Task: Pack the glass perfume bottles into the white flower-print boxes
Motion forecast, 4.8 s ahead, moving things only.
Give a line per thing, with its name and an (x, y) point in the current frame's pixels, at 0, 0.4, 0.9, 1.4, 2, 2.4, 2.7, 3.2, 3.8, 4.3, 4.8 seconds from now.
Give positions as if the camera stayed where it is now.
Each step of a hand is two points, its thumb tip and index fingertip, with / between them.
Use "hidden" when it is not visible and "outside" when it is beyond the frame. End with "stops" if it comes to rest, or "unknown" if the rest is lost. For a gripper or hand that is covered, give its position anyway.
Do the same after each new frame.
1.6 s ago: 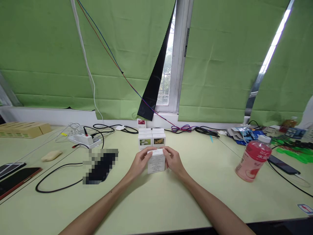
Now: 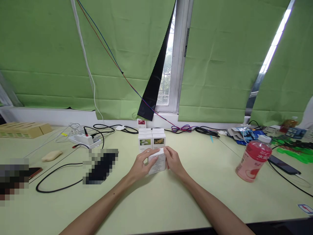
white box with yellow flower print: (157, 161) (158, 160) (159, 159) (161, 154) (161, 149) (161, 147) stops
left hand: (157, 157)/(161, 150) (158, 158)/(160, 149) (161, 166)/(163, 150) (158, 165)/(161, 148) (158, 164)/(161, 149) (158, 164)/(159, 150) (157, 164)/(157, 149) (153, 161)/(156, 154) (136, 151)/(136, 150) (137, 152)/(137, 153) (137, 151)/(137, 154)
right hand: (164, 148)/(160, 153) (166, 148)/(162, 152) (165, 148)/(161, 145) (161, 156)/(162, 145) (163, 153)/(165, 145) (166, 154)/(164, 147) (165, 154)/(163, 148) (168, 152)/(166, 148) (176, 151)/(177, 146) stops

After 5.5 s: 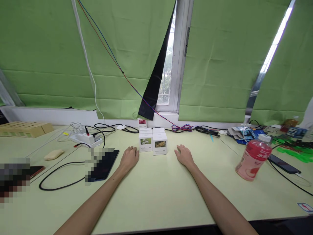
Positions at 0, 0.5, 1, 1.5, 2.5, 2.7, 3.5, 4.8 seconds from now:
white box with yellow flower print: (160, 146) (160, 146) (160, 146) (160, 146) (156, 157) (158, 160) (160, 163) (163, 163)
left hand: (138, 151)/(138, 154) (144, 149)/(146, 146) (156, 156)/(154, 147) (157, 153)/(155, 146) (156, 151)/(150, 158) (157, 157)/(149, 163) (154, 153)/(150, 160) (151, 168)/(153, 168)
right hand: (176, 150)/(177, 146) (167, 147)/(167, 143) (164, 151)/(164, 145) (161, 155)/(162, 147) (157, 170)/(159, 147) (161, 173)/(160, 150) (162, 172)/(160, 153) (177, 161)/(175, 155)

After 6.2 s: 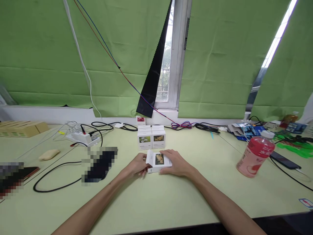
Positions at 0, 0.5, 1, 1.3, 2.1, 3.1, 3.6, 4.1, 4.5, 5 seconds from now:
white box with yellow flower print: (160, 161) (162, 161) (169, 158) (173, 152) (181, 149) stops
white box with green flower print: (145, 141) (145, 141) (145, 141) (145, 141) (145, 141) (145, 141) (146, 140) (148, 140) (154, 158) (153, 162)
glass perfume bottle with gold cap: hidden hidden hidden (153, 163) (140, 155) (135, 147) (132, 143) stops
white cardboard insert: hidden hidden (149, 159) (150, 157) (154, 160) (175, 141) (179, 144) (177, 139) stops
left hand: (152, 167)/(155, 164) (155, 167)/(156, 168) (143, 159)/(142, 160) (143, 159)/(141, 159) (136, 149)/(133, 150) (136, 137)/(135, 133) (147, 139)/(147, 139) (147, 143)/(147, 140) (154, 147)/(147, 150) (153, 159)/(140, 166)
right hand: (160, 175)/(159, 153) (162, 174)/(161, 151) (171, 170)/(169, 149) (169, 165)/(169, 144) (164, 157)/(162, 154) (179, 146)/(178, 143) (173, 159)/(176, 150) (172, 151)/(172, 145) (167, 147)/(166, 148) (163, 159)/(166, 159)

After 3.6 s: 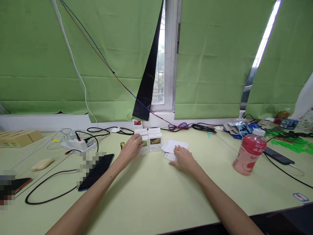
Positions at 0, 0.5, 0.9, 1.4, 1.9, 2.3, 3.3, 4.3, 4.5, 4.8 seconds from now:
white box with green flower print: (143, 144) (144, 144) (150, 162) (150, 166) (151, 166) (151, 166) (157, 163) (159, 165) (160, 164) (161, 163)
left hand: (143, 143)/(144, 142) (143, 147)/(144, 144) (151, 150)/(143, 155) (150, 163)/(137, 171) (150, 161)/(139, 168) (150, 161)/(142, 165) (148, 165)/(151, 166) (147, 169)/(145, 168) (141, 166)/(136, 166) (137, 161)/(132, 162)
right hand: (170, 162)/(174, 152) (170, 154)/(170, 147) (164, 150)/(163, 151) (160, 163)/(163, 162) (163, 164)/(168, 161) (167, 165)/(169, 160) (156, 171)/(155, 153) (158, 176)/(157, 154) (160, 175)/(159, 153) (162, 174)/(160, 154)

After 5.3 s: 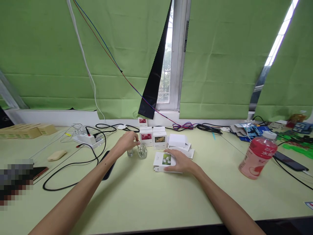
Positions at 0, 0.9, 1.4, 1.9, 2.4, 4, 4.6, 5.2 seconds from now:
white box with green flower print: (166, 161) (169, 153) (176, 149) (173, 147) (173, 149) (189, 138) (187, 141) (189, 144)
glass perfume bottle with silver cap: (141, 150) (134, 149) (136, 146) stops
white cardboard insert: hidden hidden hidden hidden (167, 160) (164, 151) (177, 138) (181, 139)
left hand: (139, 143)/(137, 143) (135, 139)/(135, 137) (174, 162)/(168, 165) (173, 152)/(170, 157) (169, 150)/(164, 155) (159, 153)/(156, 159) (174, 137)/(173, 141) unknown
right hand: (165, 171)/(164, 151) (165, 163)/(170, 139) (169, 147)/(178, 136) (170, 145)/(173, 143) (171, 145)/(173, 144) (183, 137)/(186, 135) (184, 140)/(187, 138) (184, 136)/(186, 138)

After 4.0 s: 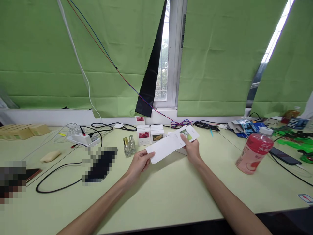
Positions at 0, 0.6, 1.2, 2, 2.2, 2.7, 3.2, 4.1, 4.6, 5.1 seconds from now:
white box with green flower print: (186, 136) (185, 139) (186, 142) (179, 139) (177, 139) (172, 137) stops
white box with yellow flower print: (157, 137) (157, 137) (157, 137) (158, 139) (158, 140) (155, 149) (145, 164) (148, 165) (149, 164) (150, 163)
white cardboard insert: (161, 149) (173, 136) (179, 137) (174, 141) (172, 142) (174, 153) stops
left hand: (157, 152)/(154, 157) (172, 135)/(171, 139) unknown
right hand: (181, 135)/(184, 133) (182, 138)/(185, 136) (182, 133)/(184, 136) (179, 142)/(180, 143) (179, 142)/(178, 141) (179, 136)/(177, 133) (155, 165)/(166, 171) (148, 177)/(148, 155) (150, 175)/(149, 156) (152, 175)/(150, 153)

